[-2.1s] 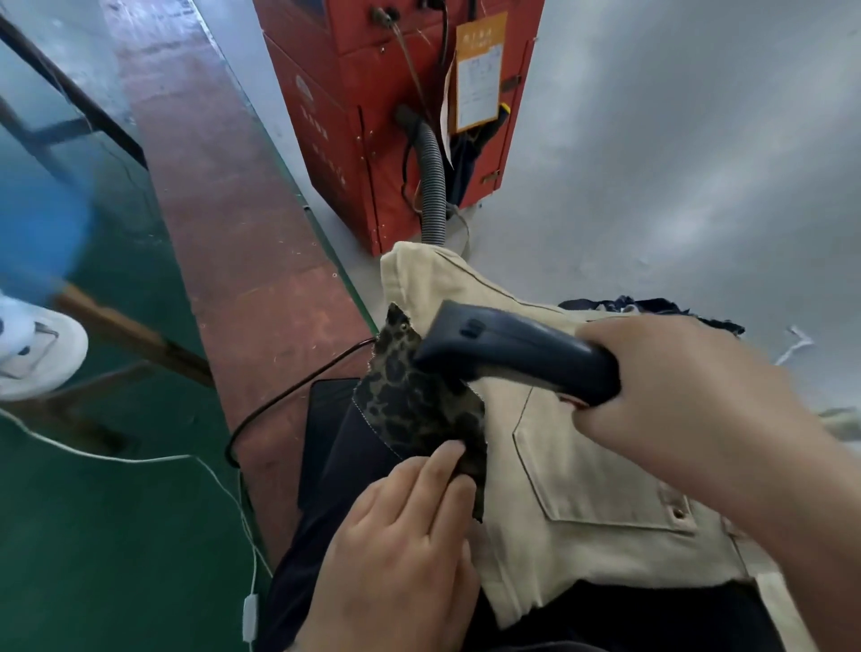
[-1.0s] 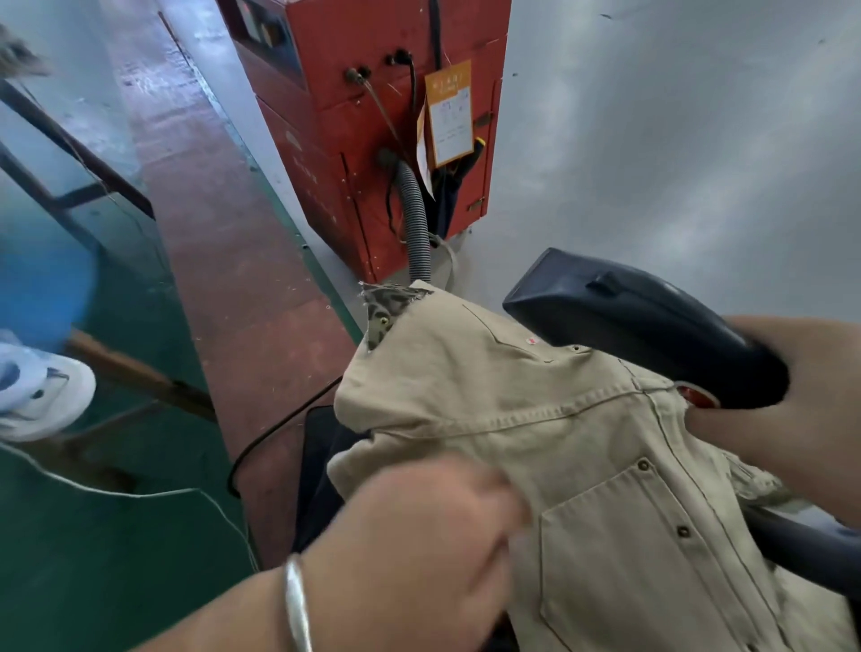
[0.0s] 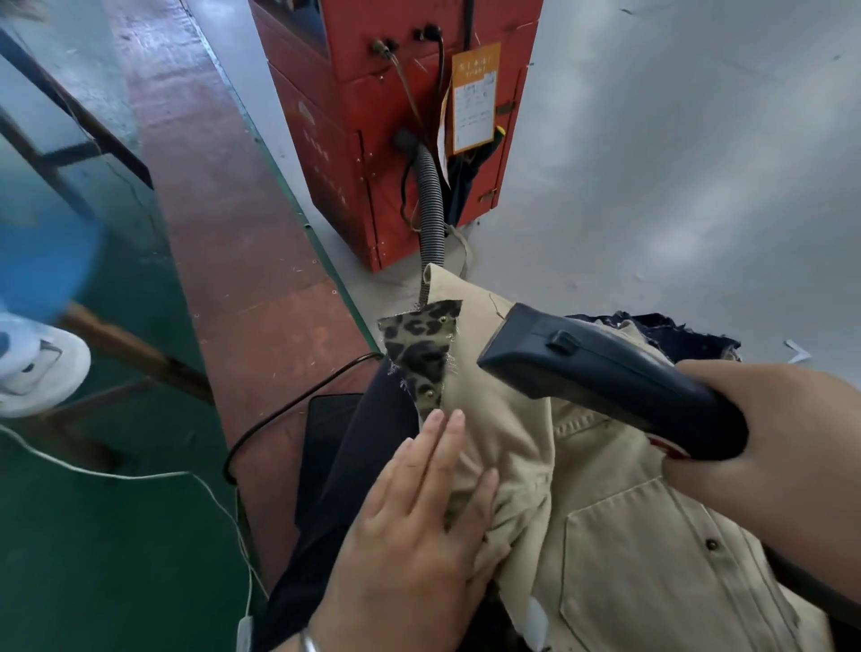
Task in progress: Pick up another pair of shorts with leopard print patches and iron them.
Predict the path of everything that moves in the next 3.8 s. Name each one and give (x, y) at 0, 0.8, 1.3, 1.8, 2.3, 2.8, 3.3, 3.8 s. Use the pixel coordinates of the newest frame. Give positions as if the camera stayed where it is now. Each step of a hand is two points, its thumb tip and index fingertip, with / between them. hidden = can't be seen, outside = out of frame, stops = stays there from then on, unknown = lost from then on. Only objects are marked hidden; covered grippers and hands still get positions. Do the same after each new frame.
black handheld garment tool with hose: (619, 379) (595, 262) (545, 359) (628, 312) (556, 266) (556, 347) (568, 255) (561, 339)
beige shorts with leopard print patches: (565, 477) (567, 470) (596, 510) (590, 465) (587, 457) (586, 467) (572, 455) (579, 464)
left hand: (495, 523)/(484, 483) (501, 543)/(496, 491) (503, 502)/(505, 455) (515, 497)/(515, 456) (510, 509)/(513, 460) (518, 498)/(510, 457) (523, 502)/(513, 458) (505, 510)/(505, 462)
right hand: (673, 487)/(635, 413) (589, 333)/(639, 322) (524, 441)/(605, 424) (669, 401)/(683, 385) (593, 316)/(601, 319) (602, 400)/(619, 396) (606, 309)/(616, 312) (598, 400)/(620, 393)

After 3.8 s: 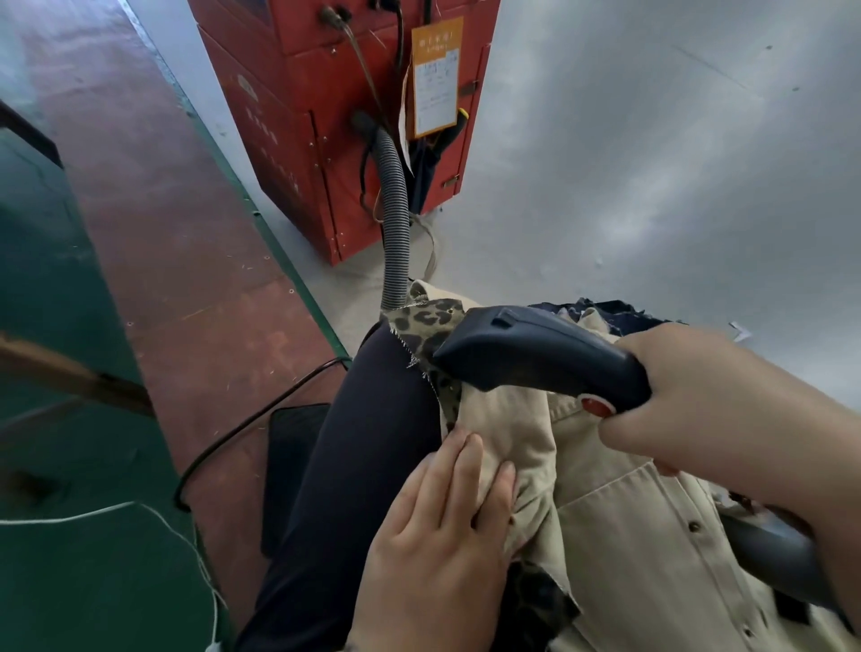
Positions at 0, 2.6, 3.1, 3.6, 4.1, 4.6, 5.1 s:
black handheld garment tool with hose: (548, 354) (573, 231) (520, 273) (464, 317) (499, 368) (554, 367) (694, 297)
beige shorts with leopard print patches: (565, 477) (580, 485) (571, 500) (573, 514) (572, 512) (574, 501) (596, 491)
left hand: (491, 530)/(489, 480) (499, 531)/(493, 478) (473, 555)/(485, 571) (474, 526)/(478, 550) (474, 528)/(477, 540) (479, 558)/(492, 517) (454, 560)/(441, 559)
right hand: (589, 419)/(611, 411) (591, 298)/(621, 294) unknown

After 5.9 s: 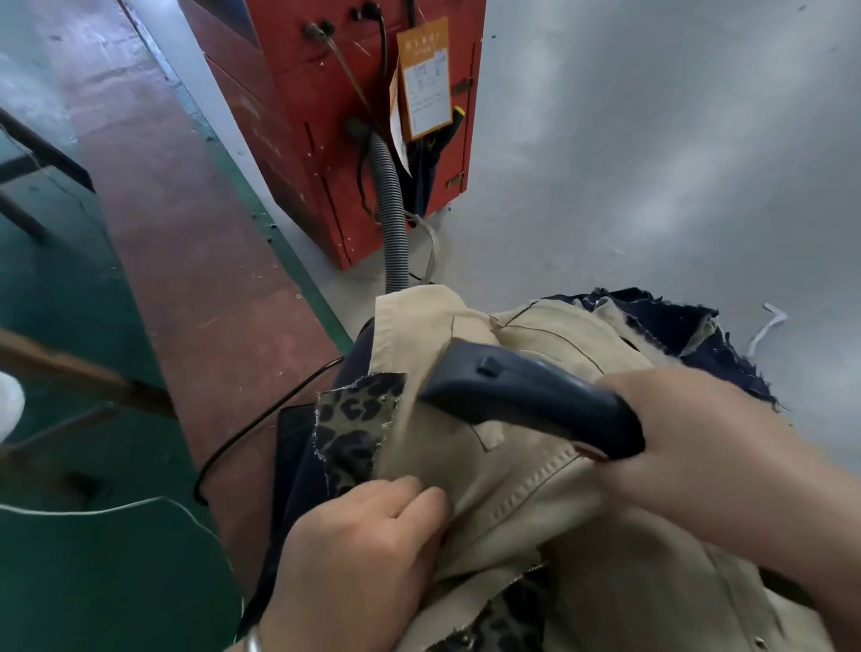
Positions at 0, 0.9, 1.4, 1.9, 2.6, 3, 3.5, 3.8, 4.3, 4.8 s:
black handheld garment tool with hose: (535, 397) (689, 275) (852, 337) (858, 446) (762, 248) (684, 357) (689, 248) (796, 425) (805, 259) (777, 414)
beige shorts with leopard print patches: (518, 491) (537, 472) (554, 458) (558, 495) (543, 487) (536, 485) (536, 486) (540, 473) (570, 473) (588, 486)
left hand: (437, 508)/(433, 528) (615, 537)/(549, 484) (689, 502)/(710, 490) (732, 603)/(694, 530) (721, 597)/(697, 541) (722, 577)/(728, 540) (734, 587)/(725, 551) (715, 590)/(665, 531) (722, 587)/(678, 530) (600, 488)/(610, 426)
right hand: (580, 459)/(598, 448) (709, 382)/(699, 343) outside/(860, 412) outside (812, 349)/(820, 334) (732, 428)/(755, 409) (750, 331)/(757, 320) (851, 523)/outside (812, 359)/(824, 346) (818, 487)/(831, 481)

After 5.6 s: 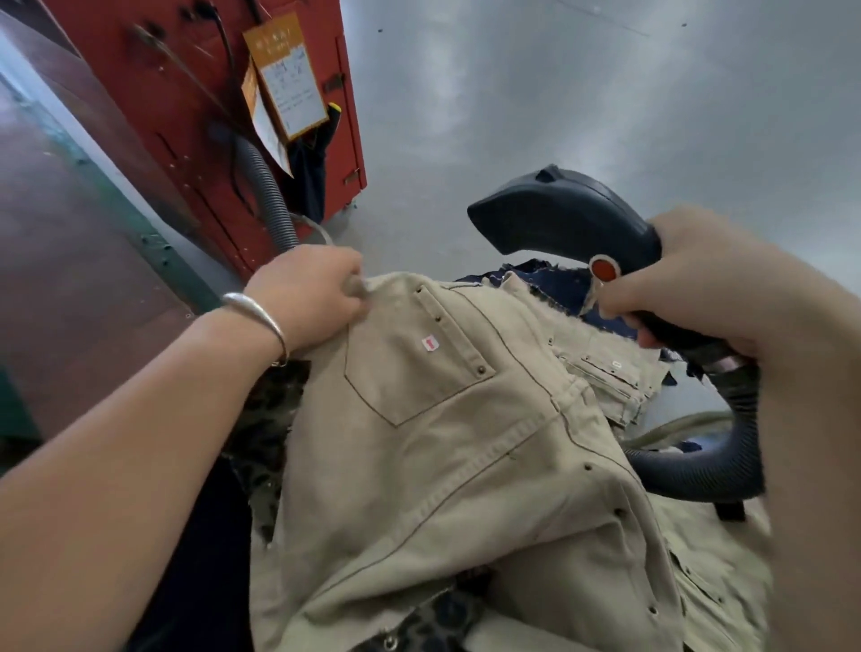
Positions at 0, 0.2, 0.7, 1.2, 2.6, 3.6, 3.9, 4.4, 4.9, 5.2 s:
black handheld garment tool with hose: (579, 222) (576, 221) (537, 264) (585, 253) (512, 214) (593, 250) (609, 406) (549, 251) (683, 337) (708, 362)
beige shorts with leopard print patches: (451, 477) (401, 456) (350, 471) (378, 430) (382, 421) (382, 416) (390, 416) (390, 408) (392, 399) (392, 412)
left hand: (373, 294)/(354, 292) (214, 283)/(181, 285) (232, 393)/(190, 366) (581, 432)/(567, 440) (526, 520)/(538, 511) (521, 502)/(531, 503) (515, 506)/(509, 520) (592, 571)/(511, 519) (436, 515)/(438, 517) (468, 543)/(468, 489)
right hand: (610, 306)/(619, 298) (602, 307)/(619, 304) (567, 351)/(586, 335) (620, 364)/(592, 307) (548, 283)/(559, 280) (629, 335)/(641, 325) (644, 488)/(667, 480) (582, 314)/(579, 304) (693, 418)/(718, 416) (714, 454)/(748, 455)

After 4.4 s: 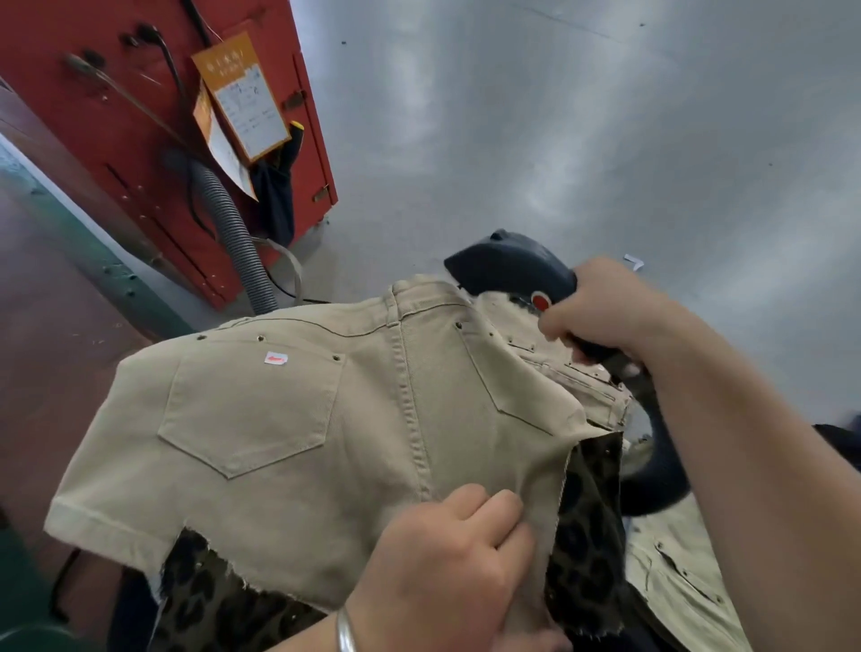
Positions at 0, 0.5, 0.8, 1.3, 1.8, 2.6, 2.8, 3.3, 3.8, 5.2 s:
black handheld garment tool with hose: (521, 269) (660, 353) (687, 381) (557, 380) (594, 285) (488, 229) (591, 325) (464, 308) (601, 410) (550, 305)
beige shorts with leopard print patches: (363, 450) (364, 442) (365, 456) (356, 440) (346, 442) (346, 441) (344, 441) stops
left hand: (584, 616)/(496, 561) (415, 569)/(419, 566) (452, 594)/(451, 530) (565, 614)/(496, 507) (583, 542)/(505, 490) (576, 585)/(536, 527) (568, 577)/(531, 527) (558, 561)/(532, 526) (565, 565)/(530, 533) (481, 515)/(463, 523)
right hand: (558, 332)/(555, 321) (677, 438)/(702, 434) (700, 479)/(734, 478) (588, 440)/(602, 437) (648, 354)/(651, 339) (529, 279)/(532, 272) (644, 385)/(629, 362) (509, 342)/(519, 332) (639, 463)/(628, 438) (572, 353)/(575, 344)

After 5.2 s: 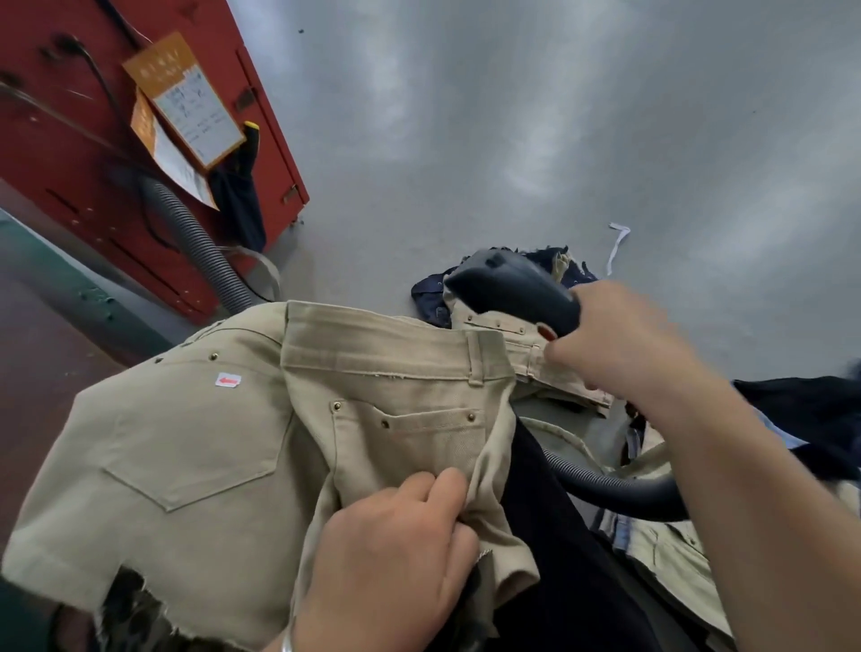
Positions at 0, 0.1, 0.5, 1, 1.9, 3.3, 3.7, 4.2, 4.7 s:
black handheld garment tool with hose: (521, 290) (544, 289) (668, 283) (661, 323) (577, 301) (539, 309) (505, 322) (441, 388) (441, 243)
beige shorts with leopard print patches: (303, 464) (295, 460) (330, 461) (317, 469) (276, 474) (267, 550) (309, 520) (304, 522) (294, 520)
left hand: (458, 524)/(442, 532) (444, 504)/(431, 511) (509, 335)/(513, 311) (474, 439)/(488, 366) (133, 517)/(86, 558) (574, 559)/(458, 551) (431, 496)/(438, 472) (441, 498)/(446, 469) (455, 454)/(438, 405)
right hand: (547, 340)/(550, 329) (575, 353)/(588, 344) (679, 402)/(669, 337) (661, 443)/(670, 394) (609, 414)/(582, 346) (578, 401)/(597, 385) (551, 392)/(565, 384) (487, 407)/(500, 395) (488, 306)/(498, 298)

